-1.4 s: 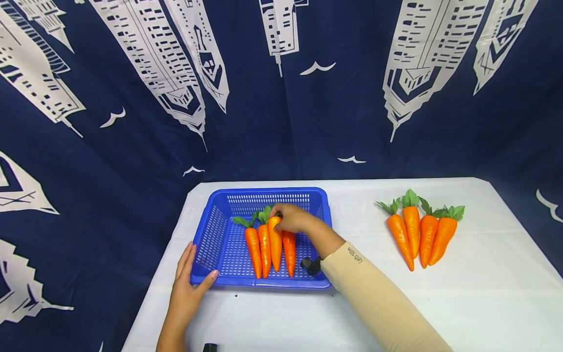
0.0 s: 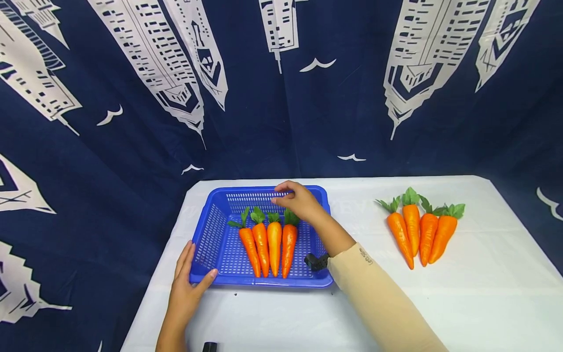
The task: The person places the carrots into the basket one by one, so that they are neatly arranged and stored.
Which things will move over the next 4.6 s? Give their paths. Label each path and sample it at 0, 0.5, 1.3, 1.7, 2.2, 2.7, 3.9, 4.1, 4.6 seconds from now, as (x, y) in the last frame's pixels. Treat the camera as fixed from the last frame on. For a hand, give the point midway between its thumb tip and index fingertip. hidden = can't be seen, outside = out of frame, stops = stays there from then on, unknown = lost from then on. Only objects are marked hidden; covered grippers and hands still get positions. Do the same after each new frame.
orange toy carrot: (400, 238) (400, 238) (400, 238) (400, 238) (401, 236) (401, 234) (387, 238) (389, 236) (389, 228)
right hand: (279, 196) (295, 180) (345, 184) (366, 193) (394, 200) (402, 210) (392, 223) (394, 220) (395, 210)

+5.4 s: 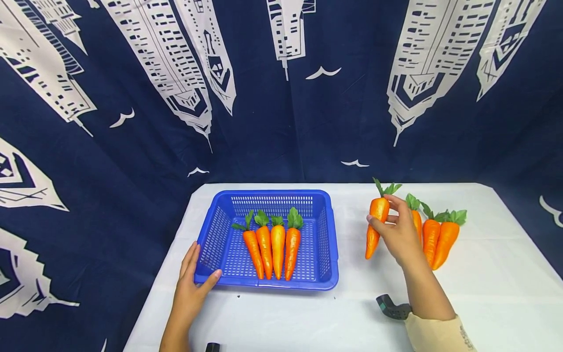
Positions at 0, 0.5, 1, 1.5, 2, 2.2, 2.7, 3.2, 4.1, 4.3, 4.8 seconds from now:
orange toy carrot: (376, 225) (357, 224) (335, 215) (312, 205) (286, 209) (279, 214) (271, 227) (270, 237) (271, 250) stops
right hand: (383, 205) (361, 201) (341, 192) (314, 184) (291, 191) (284, 196) (274, 211) (273, 223) (275, 235) (274, 235) (273, 227)

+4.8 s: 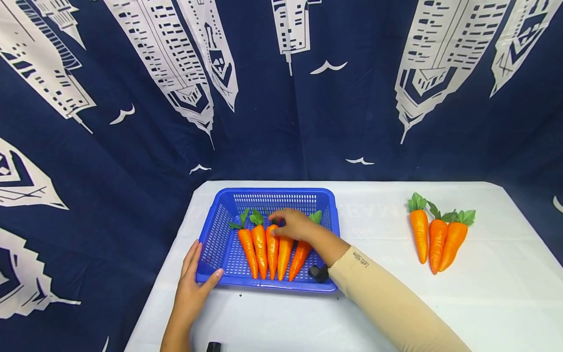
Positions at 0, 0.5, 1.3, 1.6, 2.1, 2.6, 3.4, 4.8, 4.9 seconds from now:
light orange toy carrot: (420, 234) (420, 234) (420, 234) (420, 234) (420, 234) (420, 234) (416, 232) (402, 229) (401, 228)
right hand: (276, 226) (280, 205) (333, 179) (360, 182) (405, 189) (429, 197) (422, 205) (410, 205) (409, 203)

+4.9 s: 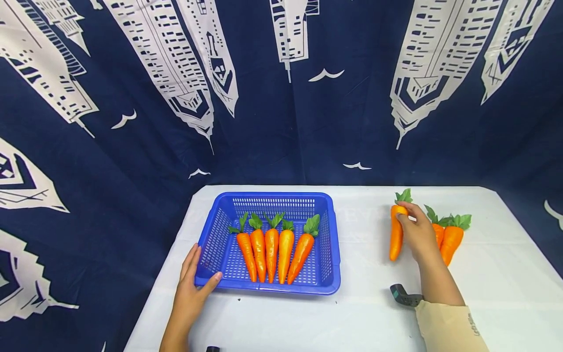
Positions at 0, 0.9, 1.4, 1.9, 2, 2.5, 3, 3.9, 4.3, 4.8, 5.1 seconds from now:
light orange toy carrot: (397, 231) (368, 215) (345, 209) (308, 207) (300, 206) (275, 217) (268, 231) (262, 249) stops
right hand: (405, 207) (377, 189) (351, 183) (316, 182) (308, 184) (279, 198) (269, 216) (263, 235) (263, 237) (265, 238) (265, 233)

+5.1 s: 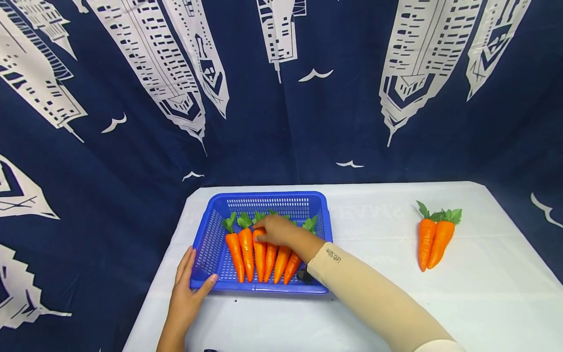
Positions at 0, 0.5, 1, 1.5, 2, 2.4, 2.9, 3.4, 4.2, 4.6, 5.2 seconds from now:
deep orange toy carrot: (426, 242) (426, 242) (426, 242) (426, 242) (426, 242) (426, 242) (426, 242) (423, 242) (410, 239) (407, 239) (399, 232)
right hand: (260, 234) (256, 213) (270, 190) (310, 181) (362, 184) (394, 194) (429, 208) (434, 216) (417, 218) (417, 223) (411, 217)

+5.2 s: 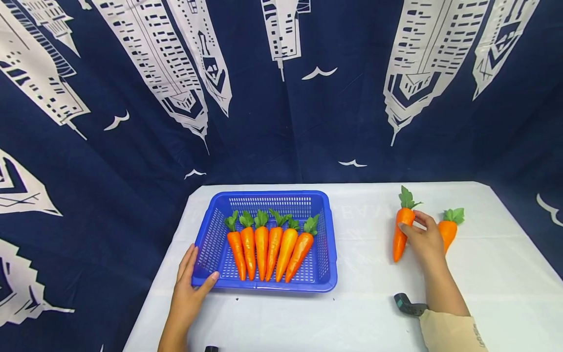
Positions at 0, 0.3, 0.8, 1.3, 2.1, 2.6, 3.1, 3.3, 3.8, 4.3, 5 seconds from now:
deep orange toy carrot: (402, 233) (394, 227) (376, 222) (359, 212) (320, 200) (287, 202) (271, 216) (268, 222) (266, 235) (263, 246) (263, 250)
right hand: (415, 217) (409, 212) (388, 200) (368, 191) (327, 180) (294, 186) (276, 202) (273, 207) (270, 220) (268, 231) (266, 234)

